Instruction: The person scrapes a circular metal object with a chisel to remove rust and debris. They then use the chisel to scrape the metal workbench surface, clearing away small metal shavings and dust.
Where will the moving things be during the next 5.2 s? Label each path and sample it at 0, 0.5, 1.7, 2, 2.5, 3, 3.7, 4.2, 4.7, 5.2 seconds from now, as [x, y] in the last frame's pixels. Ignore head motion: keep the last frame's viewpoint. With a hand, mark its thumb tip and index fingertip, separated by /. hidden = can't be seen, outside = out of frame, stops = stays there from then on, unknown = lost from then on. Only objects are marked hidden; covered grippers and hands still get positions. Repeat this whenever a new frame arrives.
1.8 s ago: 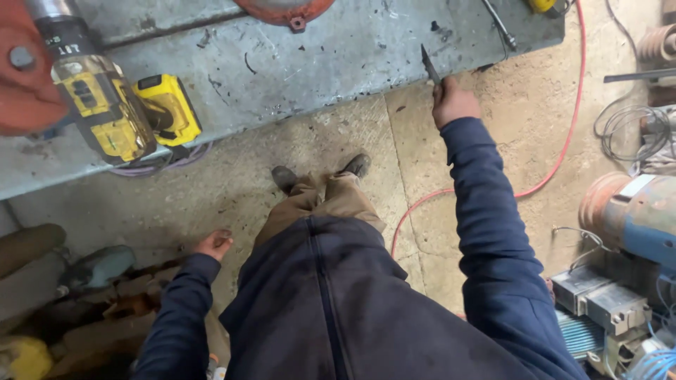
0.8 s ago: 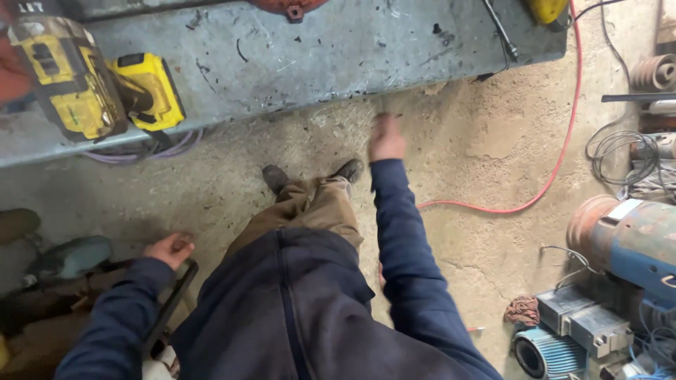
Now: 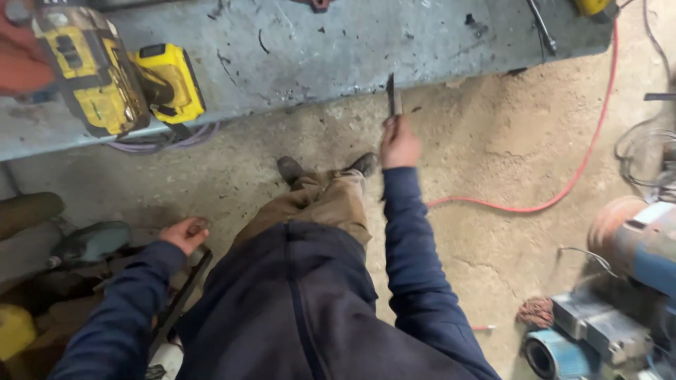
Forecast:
thin metal chisel: [394, 99] [407, 97] [378, 102] [380, 111] [367, 102] [386, 90] [359, 89] [386, 85] [378, 93] [324, 96]
left hand: [208, 233]/[204, 222] [221, 231]/[216, 221] [210, 222]/[206, 214] [187, 224]/[182, 214] [216, 218]/[214, 210] [234, 219]/[232, 212] [231, 220]/[229, 213] [230, 215]/[228, 208] [191, 231]/[184, 221] [241, 218]/[239, 212]
right hand: [394, 120]/[395, 123] [389, 119]/[388, 111] [375, 121]/[376, 124] [368, 117]/[366, 119] [377, 123]/[380, 123] [378, 110]/[382, 117] [373, 107]/[379, 109] [376, 111]/[381, 109] [348, 115]/[348, 112] [339, 107]/[346, 114]

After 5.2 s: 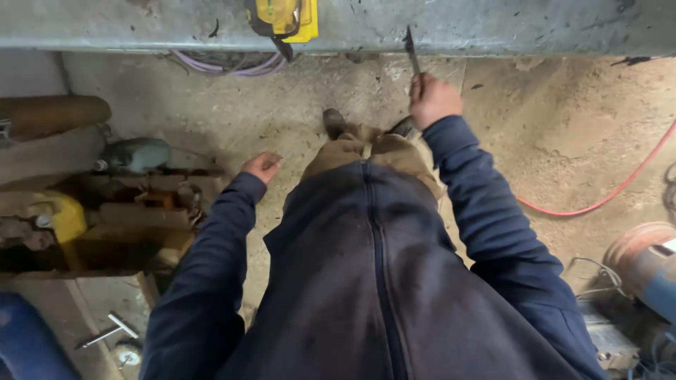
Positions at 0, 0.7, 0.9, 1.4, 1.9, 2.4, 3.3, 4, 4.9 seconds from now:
thin metal chisel: [413, 55] [411, 52] [407, 51] [406, 46] [418, 62] [413, 30] outside outside [405, 56]
left hand: [280, 164]/[278, 157] [266, 157]/[266, 151] [265, 157]/[265, 151] [265, 162]/[265, 155] [259, 164]/[260, 158] [254, 158]/[254, 150] [250, 161]/[252, 154] [255, 161]/[255, 154] [270, 167]/[270, 160]
right hand: [427, 71]/[430, 81] [427, 68]/[433, 77] [420, 67]/[427, 77] [411, 73]/[412, 75] [417, 83]/[421, 91] [411, 85]/[413, 90] outside outside [432, 42]/[440, 40]

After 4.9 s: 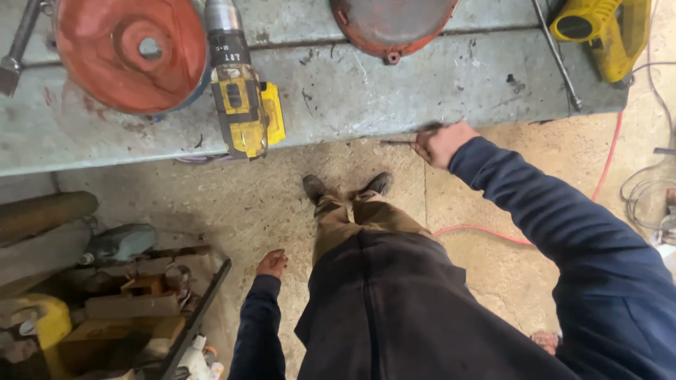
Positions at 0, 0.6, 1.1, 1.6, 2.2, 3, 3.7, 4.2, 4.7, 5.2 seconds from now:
thin metal chisel: [402, 142] [444, 155] hidden hidden [506, 64] [517, 66] [450, 123] [381, 68] [394, 89] [458, 177]
left hand: [288, 250]/[287, 242] [280, 242]/[279, 235] [285, 241]/[283, 233] [358, 275]/[354, 266] [382, 281]/[377, 275] [393, 283]/[387, 277] [379, 265]/[373, 259] [331, 239]/[329, 232] [343, 195]/[341, 183] [362, 83]/[346, 53]
right hand: [424, 130]/[428, 126] [468, 134]/[472, 131] [474, 128]/[475, 122] [492, 109]/[491, 106] [518, 90]/[527, 86] [535, 64]/[554, 63] [469, 132]/[471, 124] [409, 84]/[397, 70] [412, 102]/[411, 91] [467, 188]/[470, 183]

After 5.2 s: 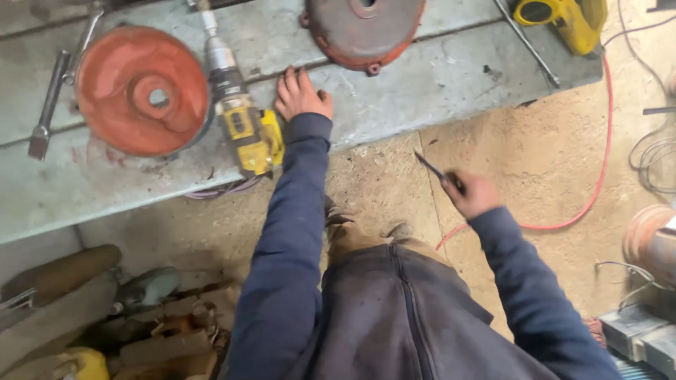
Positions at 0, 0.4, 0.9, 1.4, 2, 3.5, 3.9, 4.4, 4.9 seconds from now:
thin metal chisel: [434, 171] [470, 222] [498, 251] [574, 117] [516, 172] [496, 163] [436, 196] [326, 109] [326, 138]
left hand: [324, 93]/[303, 68] [424, 156]/[424, 140] [229, 74]/[226, 58] unknown
right hand: [444, 181]/[448, 175] [474, 232]/[475, 233] [503, 269]/[506, 257] [563, 134]/[561, 126] [521, 180]/[512, 176] [505, 182]/[503, 175] [453, 206]/[446, 192] [354, 121]/[342, 103] [342, 138]/[321, 128]

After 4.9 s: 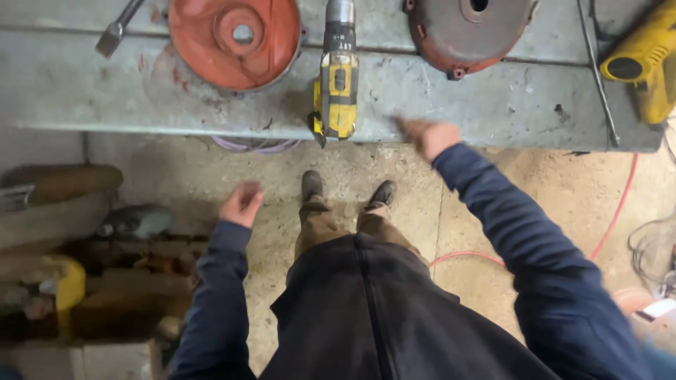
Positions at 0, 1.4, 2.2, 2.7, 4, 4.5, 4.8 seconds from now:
thin metal chisel: [397, 122] [343, 148] hidden hidden [512, 212] [516, 262] [623, 223]
yellow cordless drill: [337, 84] [120, 93] [45, 94] [37, 93] stops
small dark scrap of debris: [558, 108] [558, 108] [558, 108] [558, 108] [558, 108] [605, 138] [616, 156]
left hand: [262, 192]/[256, 180] [145, 78]/[123, 70] [105, 96]/[77, 88] [242, 141]/[237, 130] [522, 156]/[532, 141] [591, 144]/[599, 136] [672, 204]/outside
right hand: [413, 127]/[396, 112] [350, 171]/[338, 152] [363, 175]/[366, 162] [353, 159]/[356, 157] [518, 223]/[515, 229] [514, 271]/[510, 275] [605, 234]/[601, 230]

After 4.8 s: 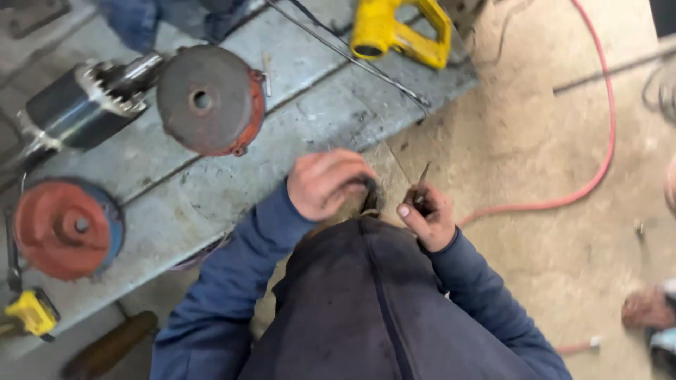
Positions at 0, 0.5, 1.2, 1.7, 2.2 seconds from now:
thin metal chisel: [421, 183] [338, 161] [328, 162] [302, 173] [330, 119]
small dark scrap of debris: [344, 136] [294, 219] [291, 225] [280, 213] hidden
left hand: [359, 185]/[364, 170] [289, 231]/[285, 216] [286, 228]/[284, 215] [284, 218]/[278, 206] [224, 142]/[197, 105]
right hand: [401, 210]/[407, 202] [316, 199]/[319, 204] [308, 212]/[316, 211] [299, 207]/[307, 206] [326, 143]/[339, 125]

